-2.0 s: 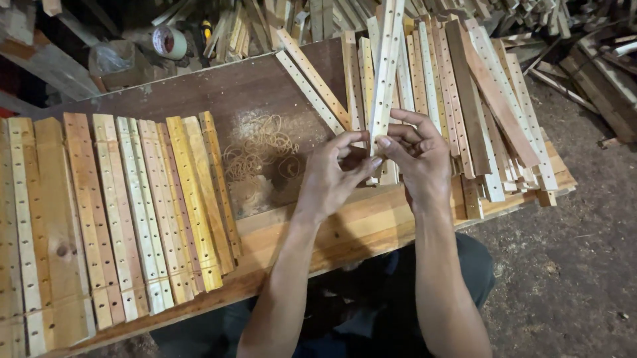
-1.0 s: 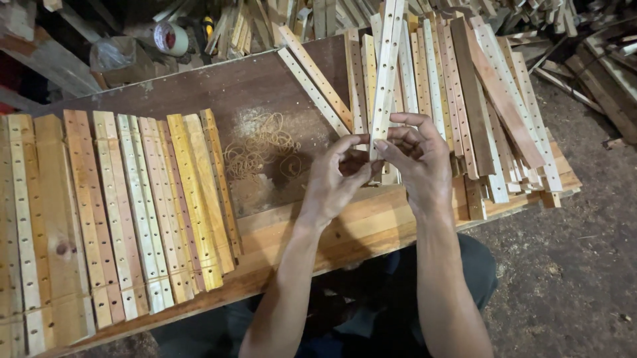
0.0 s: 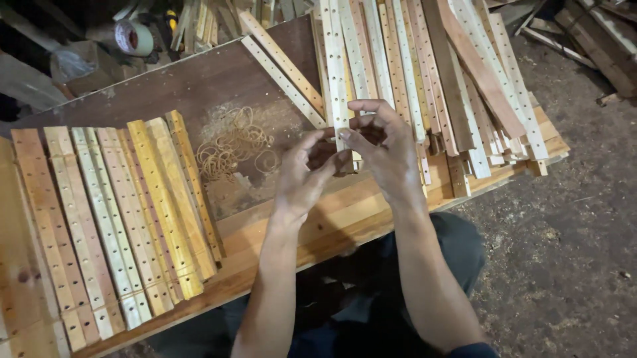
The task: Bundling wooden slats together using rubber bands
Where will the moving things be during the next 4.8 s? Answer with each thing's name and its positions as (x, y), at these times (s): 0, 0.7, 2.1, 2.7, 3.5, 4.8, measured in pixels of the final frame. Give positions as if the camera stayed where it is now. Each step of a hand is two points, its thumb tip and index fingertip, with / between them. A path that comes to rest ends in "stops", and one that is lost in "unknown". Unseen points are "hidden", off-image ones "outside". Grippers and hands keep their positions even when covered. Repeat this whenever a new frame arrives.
bundle of pale drilled wooden slats: (336, 72) (345, 81) (385, 55) (380, 60) (436, 66) (419, 75)
left hand: (349, 155)/(340, 135) (361, 154)/(346, 126) (389, 147)/(373, 119) (386, 151)/(372, 119) (395, 156)/(385, 139) (420, 193)/(405, 166)
right hand: (337, 131)/(348, 105) (345, 132)/(351, 107) (387, 119)/(397, 95) (380, 125)/(393, 101) (427, 103)/(439, 80) (417, 109)/(423, 88)

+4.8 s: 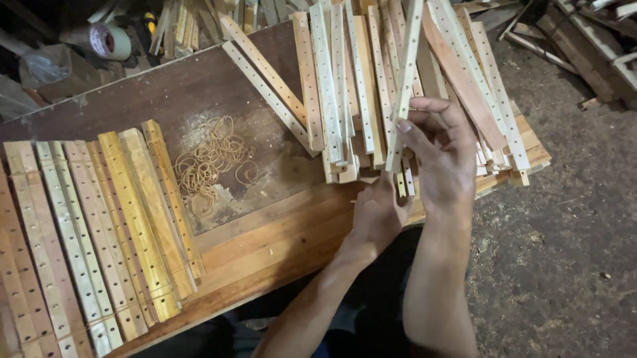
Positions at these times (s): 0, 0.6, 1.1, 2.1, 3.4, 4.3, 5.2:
bundle of pale drilled wooden slats: (405, 85) (365, 86) (388, 83) (353, 79) (341, 80) (410, 79) (383, 88)
left hand: (408, 202)/(394, 174) (405, 172)/(401, 147) (412, 149)/(407, 135) (397, 154)/(387, 137) (379, 155)/(372, 135) (350, 149)/(343, 122) (346, 100)/(327, 91)
right hand: (403, 120)/(409, 99) (357, 140)/(370, 116) (378, 133)/(394, 111) (355, 145)/(363, 121) (345, 151)/(351, 123) (404, 131)/(414, 109) (381, 136)/(391, 117)

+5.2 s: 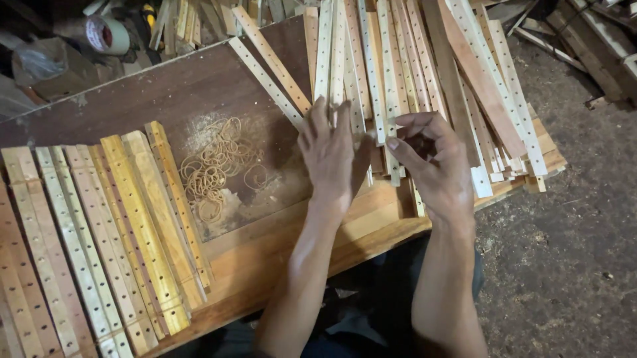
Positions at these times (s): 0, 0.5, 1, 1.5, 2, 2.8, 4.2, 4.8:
bundle of pale drilled wooden slats: (389, 92) (395, 91) (387, 92) (389, 93) (381, 97) (371, 98) (345, 97) (340, 95)
pale drilled wooden slat: (266, 83) (266, 83) (266, 83) (266, 83) (266, 83) (258, 77) (338, 96) hidden
whitish drilled wooden slat: (337, 55) (339, 55) (346, 58) (347, 67) (341, 65) stops
left hand: (350, 104)/(329, 94) (332, 114)/(318, 99) (370, 154)/(350, 110) (343, 118)/(324, 103) (345, 151)/(349, 117) (291, 114)/(288, 100) (355, 126)/(331, 85) (345, 126)/(324, 84)
right hand: (387, 142)/(397, 122) (392, 141)/(399, 121) (388, 144)/(397, 124) (389, 145)/(398, 123) (402, 146)/(403, 120) (401, 146)/(400, 123) (350, 159)/(361, 131) (341, 163)/(354, 137)

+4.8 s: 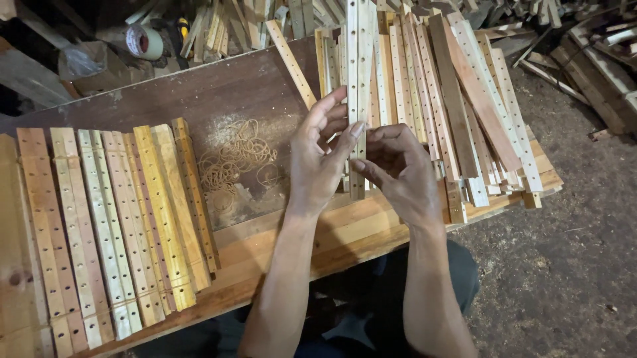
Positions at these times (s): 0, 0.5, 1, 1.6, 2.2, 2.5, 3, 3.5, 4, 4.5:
bundle of pale drilled wooden slats: (358, 99) (363, 84) (401, 185) (399, 210) (243, 247) (241, 260) (252, 245) (272, 232) (280, 234) (283, 233)
tan rubber band: hidden hidden hidden hidden hidden hidden (277, 165) (295, 170) (329, 167) (317, 174)
left hand: (362, 125)/(344, 89) (355, 162)/(341, 142) (358, 240)/(361, 212) (387, 239)/(392, 201) (222, 188)/(251, 193) (231, 198)/(255, 208) (268, 181)/(267, 168) (289, 169)/(295, 174) (315, 194)/(321, 190) (309, 189)/(314, 201)
right hand: (354, 162)/(368, 139) (376, 150)/(377, 136) (412, 177)/(397, 164) (392, 244)/(389, 238) (285, 174)/(282, 169) (281, 157)/(286, 154) (279, 163)/(277, 161) (308, 174)/(302, 174) (345, 154)/(339, 156) (332, 167)/(329, 171)

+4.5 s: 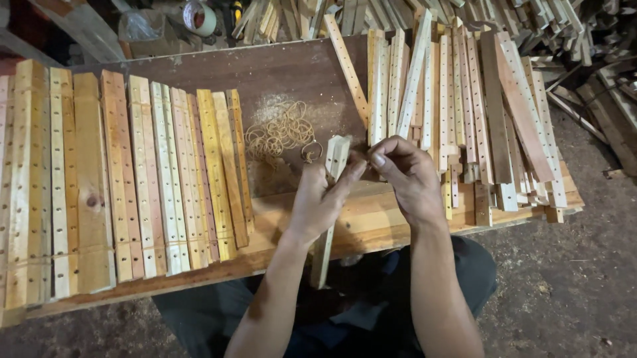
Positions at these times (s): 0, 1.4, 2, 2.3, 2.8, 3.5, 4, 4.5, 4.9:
bundle of pale drilled wooden slats: (329, 207) (341, 211) (344, 197) (352, 200) (359, 208) (351, 135) (372, 205) (308, 219) (277, 216)
tan rubber band: (365, 159) (375, 177) (372, 148) (398, 156) (380, 165) (450, 132) (334, 281) (292, 295) (285, 290)
left hand: (360, 169)/(361, 181) (362, 212)/(366, 154) (360, 170)/(355, 143) (365, 188)/(364, 147) (387, 198)/(375, 140) (241, 138)/(247, 126) (375, 205)/(367, 177) (318, 172)/(329, 174) (267, 160)/(286, 173)
right hand: (378, 155)/(375, 159) (372, 195)/(372, 163) (432, 168)/(431, 144) (390, 151)/(389, 125) (381, 161)/(384, 135) (451, 133)/(458, 109) (405, 144)/(412, 121) (352, 144)/(338, 134) (268, 175)/(266, 149)

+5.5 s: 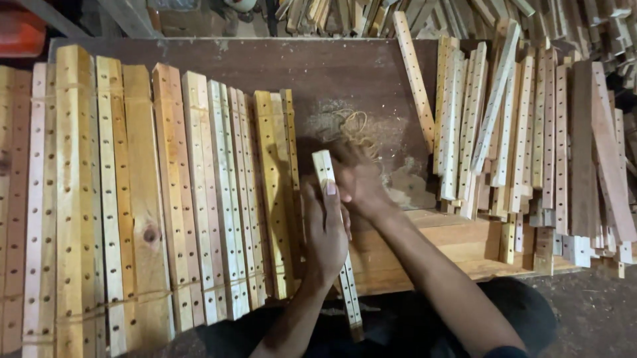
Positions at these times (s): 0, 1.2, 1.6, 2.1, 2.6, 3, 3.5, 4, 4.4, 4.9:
bundle of pale drilled wooden slats: (337, 242) (345, 239) (357, 249) (361, 248) (381, 236) (388, 242) (399, 251) (402, 247) (379, 227) (431, 231)
pile of tan rubber bands: (355, 134) (412, 154) (410, 159) stops
tan rubber band: (355, 322) (354, 318) (358, 334) (358, 331) (373, 322) (375, 332) hidden hidden hidden hidden
tan rubber band: hidden hidden hidden (379, 185) (419, 191) (442, 206) (452, 179) (431, 220) (419, 192) (475, 177)
left hand: (326, 182)/(340, 187) (341, 182)/(327, 170) (363, 193)/(346, 182) (389, 205)/(376, 189) (419, 204)/(413, 203) (425, 215)/(418, 218) (449, 237)/(428, 208) (433, 247)/(422, 210) (395, 207)/(372, 171) (442, 239)/(426, 199)
right hand: (323, 176)/(326, 160) (345, 156)/(343, 141) (377, 185)/(376, 170) (386, 194)/(383, 187) (423, 189)/(423, 193) (480, 179)/(462, 192) (462, 192)/(454, 163) (431, 225)/(429, 201) (534, 206)/(514, 234) (453, 209)/(470, 163)

